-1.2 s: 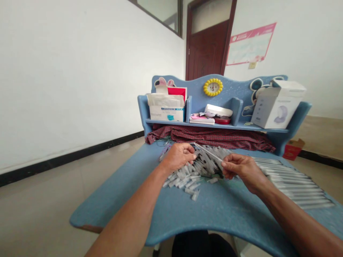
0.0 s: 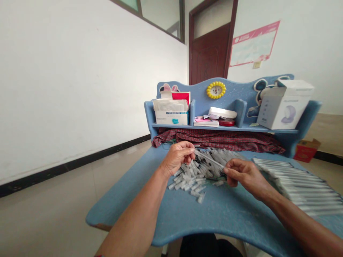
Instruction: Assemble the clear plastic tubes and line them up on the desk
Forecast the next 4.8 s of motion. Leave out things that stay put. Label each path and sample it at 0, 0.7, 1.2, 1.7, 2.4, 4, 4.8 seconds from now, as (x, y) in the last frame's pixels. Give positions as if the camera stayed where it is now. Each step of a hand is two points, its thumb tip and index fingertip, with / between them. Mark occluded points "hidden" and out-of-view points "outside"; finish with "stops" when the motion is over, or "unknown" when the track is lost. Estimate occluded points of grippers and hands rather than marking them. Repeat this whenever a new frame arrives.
clear plastic pen tube: (210, 159) (208, 162) (208, 164) (209, 163) (216, 158) hidden (263, 162)
left hand: (196, 150)/(194, 150) (195, 151)/(193, 150) (196, 153)/(193, 152) (197, 151)/(194, 152) (204, 152)/(201, 153) (209, 161)/(207, 163) (207, 161)/(206, 163)
right hand: (223, 170)/(227, 174) (219, 178)/(218, 184) (220, 177)/(217, 181) (220, 176)/(217, 178) (221, 169)/(217, 165) unknown

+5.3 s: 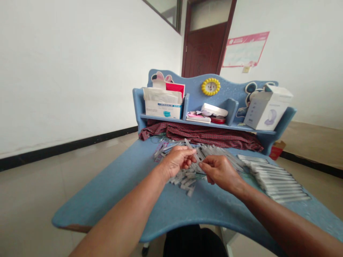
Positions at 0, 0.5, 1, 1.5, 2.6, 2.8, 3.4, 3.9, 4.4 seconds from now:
clear plastic pen tube: (192, 151) (185, 145) (174, 141) (176, 142) (189, 148) stops
left hand: (198, 151)/(195, 156) (190, 143)/(185, 148) (178, 140)/(178, 144) (179, 141)/(179, 146) (190, 144)/(190, 148) (187, 142)/(189, 147) (188, 143)/(189, 148) (188, 143)/(190, 148) (189, 144)/(191, 150)
right hand: (200, 164)/(205, 175) (200, 156)/(205, 162) (212, 167)/(215, 177) (215, 176)/(219, 187) (195, 152)/(202, 160) (199, 155)/(206, 165) (221, 172)/(216, 174) (203, 160)/(201, 157) (199, 160)/(199, 158)

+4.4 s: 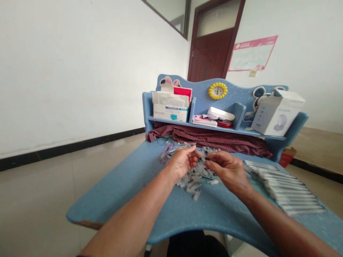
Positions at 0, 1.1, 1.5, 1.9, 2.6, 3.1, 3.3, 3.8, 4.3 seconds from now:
left hand: (196, 147)/(198, 152) (199, 150)/(201, 155) (199, 149)/(200, 153) (200, 149)/(199, 153) (201, 151)/(200, 153) stops
right hand: (206, 163)/(206, 161) (210, 164)/(208, 162) (211, 164)/(208, 161) (212, 163)/(210, 163) (213, 165)/(210, 165) (213, 161)/(211, 171) (211, 165)/(211, 167) (212, 164)/(213, 176) (211, 164)/(212, 169)

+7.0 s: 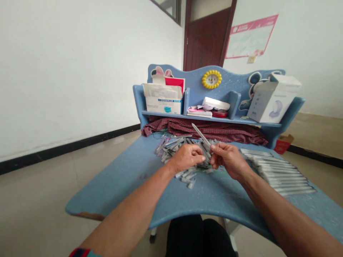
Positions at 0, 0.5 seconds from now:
left hand: (205, 159)/(204, 160) (213, 174)/(216, 173)

